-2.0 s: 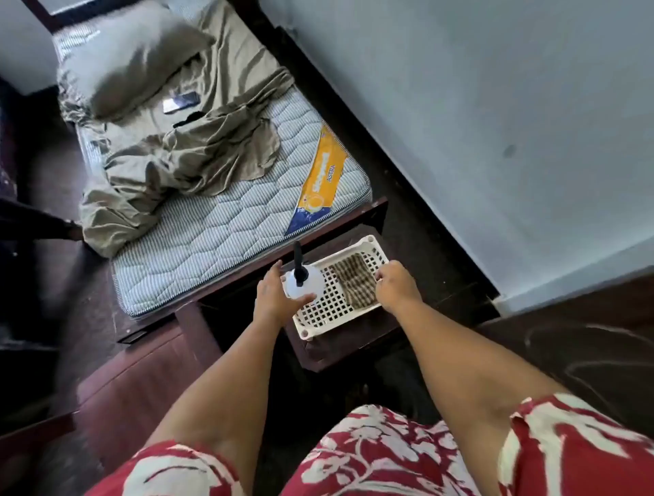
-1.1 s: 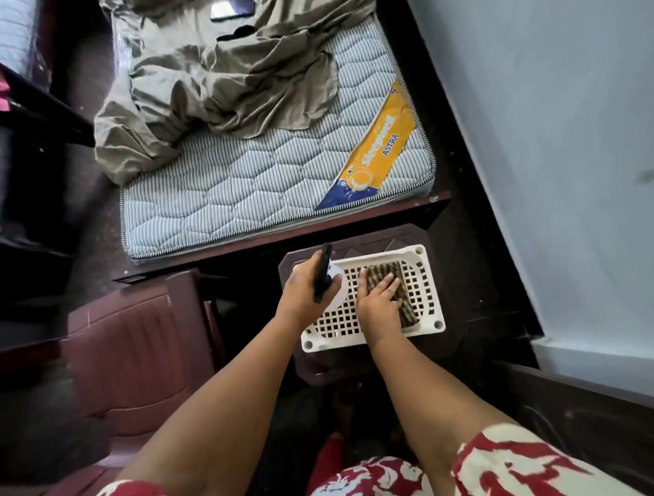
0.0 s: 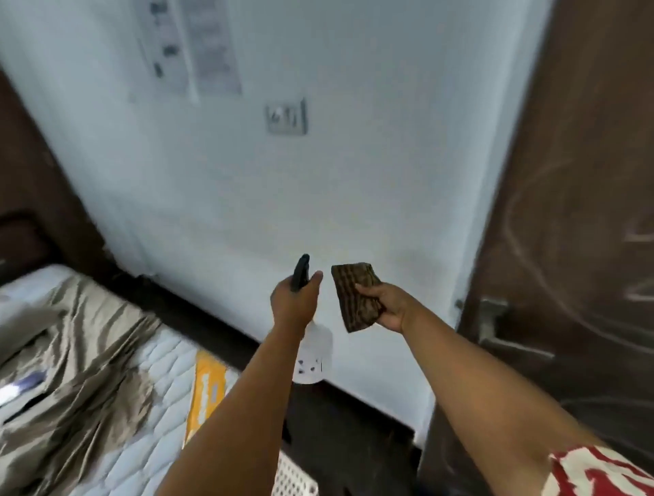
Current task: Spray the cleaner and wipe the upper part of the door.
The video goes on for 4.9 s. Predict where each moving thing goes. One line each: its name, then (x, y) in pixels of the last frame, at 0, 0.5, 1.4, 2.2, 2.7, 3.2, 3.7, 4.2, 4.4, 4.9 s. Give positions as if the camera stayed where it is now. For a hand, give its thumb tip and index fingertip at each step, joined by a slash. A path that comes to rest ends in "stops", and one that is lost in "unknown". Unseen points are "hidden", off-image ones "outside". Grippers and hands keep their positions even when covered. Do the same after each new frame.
white spray bottle with black trigger: (310, 337) (557, 16) outside outside outside outside outside outside outside outside
brown checked cloth: (357, 296) outside hidden hidden hidden hidden hidden outside outside outside
left hand: (319, 270)/(317, 286) outside unknown
right hand: (356, 289)/(347, 287) outside unknown

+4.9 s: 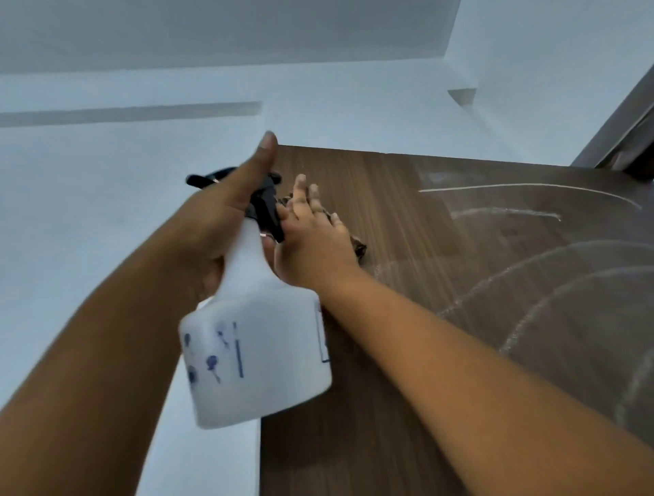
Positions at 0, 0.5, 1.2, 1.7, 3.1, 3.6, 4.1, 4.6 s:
white spray bottle with black trigger: (253, 319) (310, 330) (388, 292) (437, 273) (340, 234) (302, 244) (362, 271) (412, 290)
brown checked cloth: (322, 227) (373, 226) (437, 191) (418, 191) (492, 162) (349, 186) (490, 194) (537, 209)
left hand: (279, 132)/(297, 190) (334, 155)/(350, 208) (441, 153)/(418, 197) (480, 149)/(466, 196) (391, 143)/(364, 182) (357, 133)/(337, 187) (415, 151)/(381, 196) (466, 155)/(423, 200)
right hand: (268, 233)/(275, 195) (334, 234)/(333, 196) (432, 186)/(424, 169) (397, 194)/(380, 168) (476, 168)/(479, 156) (332, 194)/(314, 168) (479, 190)/(473, 170) (522, 205)/(517, 185)

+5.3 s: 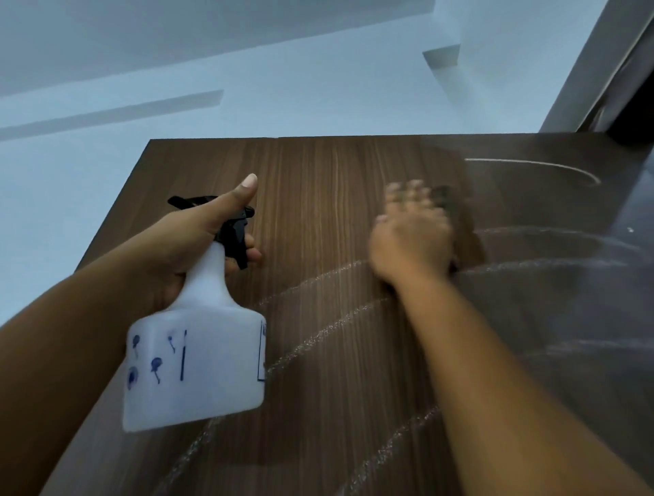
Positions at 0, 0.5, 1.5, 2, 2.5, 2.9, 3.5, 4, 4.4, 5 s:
white spray bottle with black trigger: (200, 335) (176, 345) (276, 354) (342, 283) (407, 201) (422, 194) (363, 237) (379, 232) (384, 231) (386, 235)
brown checked cloth: (424, 220) (480, 217) (413, 201) (491, 170) (600, 115) (623, 93) (429, 145) (422, 162) (546, 163) (562, 209)
left hand: (254, 174)/(257, 220) (232, 154)/(240, 208) (331, 130)/(318, 216) (435, 120)/(388, 184) (485, 111)/(465, 137) (489, 125)/(470, 130) (406, 149)/(405, 176) (408, 131)/(429, 170) (411, 122)/(401, 172) (410, 106)/(399, 165)
right hand: (386, 214)/(399, 180) (452, 217)/(464, 188) (392, 202)/(387, 169) (472, 171)/(470, 143) (590, 122)/(610, 88) (623, 96)/(641, 59) (413, 149)/(397, 130) (389, 168)/(376, 148) (521, 161)/(521, 139) (534, 200)/(534, 174)

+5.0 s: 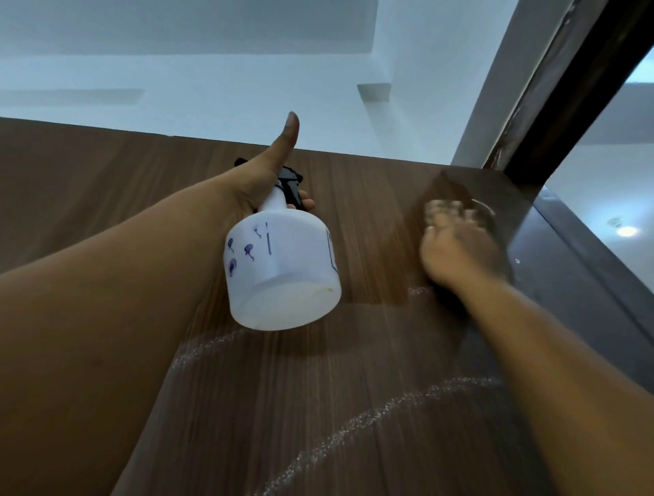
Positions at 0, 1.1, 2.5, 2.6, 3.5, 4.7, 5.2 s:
white spray bottle with black trigger: (281, 253) (330, 243) (408, 305) (406, 302) (411, 300) (405, 358) (441, 450)
brown checked cloth: (460, 237) (544, 239) (416, 167) (397, 168) (491, 174) (515, 261) (468, 266)
left hand: (299, 110)/(302, 178) (359, 89)/(355, 169) (447, 157)/(432, 226) (446, 157)/(436, 222) (452, 150)/(427, 217) (472, 170)/(428, 238) (530, 189)/(437, 262)
right hand: (434, 225)/(436, 200) (527, 234)/(520, 210) (407, 175)/(390, 166) (381, 171)/(362, 159) (476, 172)/(474, 155) (508, 269)/(498, 236) (471, 272)/(461, 235)

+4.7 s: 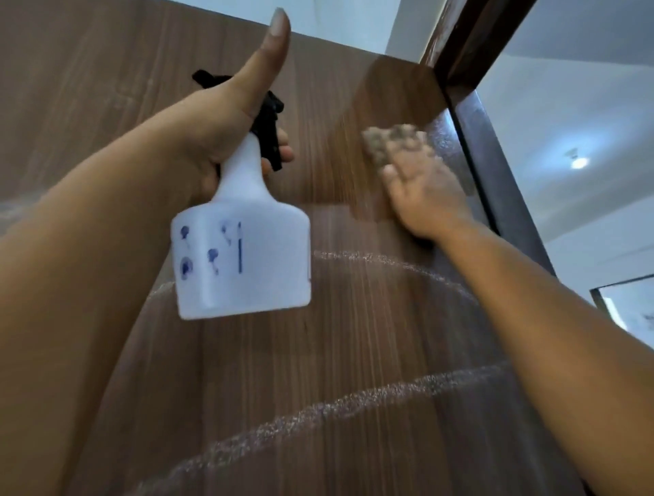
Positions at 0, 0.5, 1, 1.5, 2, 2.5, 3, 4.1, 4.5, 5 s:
white spray bottle with black trigger: (242, 227) (218, 284) (170, 382) (69, 400) outside outside hidden hidden hidden hidden
brown checked cloth: (401, 159) (351, 159) (441, 180) (410, 182) (168, 182) (232, 127) outside (72, 156) (32, 171) outside
left hand: (283, 17)/(287, 115) (283, 24)/(274, 135) (286, 139)/(254, 207) (215, 188)/(178, 217) outside outside outside unknown
right hand: (390, 166)/(392, 133) (348, 163)/(351, 126) (415, 180)/(435, 155) (374, 185)/(392, 144) (92, 168)/(143, 121) (203, 126)/(233, 96) outside (8, 153)/(71, 126) outside/(24, 130) outside

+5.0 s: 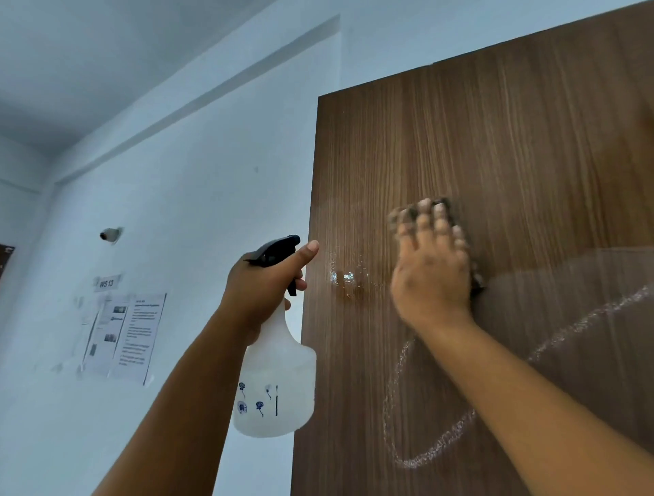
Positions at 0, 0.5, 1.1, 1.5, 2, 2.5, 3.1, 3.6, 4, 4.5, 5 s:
white spray bottle with black trigger: (275, 364) (238, 366) (256, 403) (220, 412) (251, 415) (232, 438) (241, 470) outside outside outside outside
brown checked cloth: (434, 242) (388, 173) (365, 232) (359, 169) (326, 277) (394, 299) (505, 288) (312, 337) (491, 309) (366, 359) outside
left hand: (310, 237)/(304, 251) (277, 251)/(277, 245) (279, 292)/(281, 281) (243, 303)/(249, 293) (271, 301)/(275, 296) (247, 313)/(275, 341) (261, 346)/(281, 354) (227, 369)/(236, 387) (226, 380)/(238, 391) (288, 375)/(312, 388) (378, 377)/(388, 389)
right hand: (405, 260)/(409, 215) (365, 179)/(367, 151) (344, 238)/(347, 206) (333, 173)/(345, 149) (312, 295)/(312, 260) (370, 302)/(391, 268) (479, 298)/(499, 259) (287, 358)/(304, 313) (461, 317)/(491, 277) (346, 376)/(350, 333) (601, 337)/outside

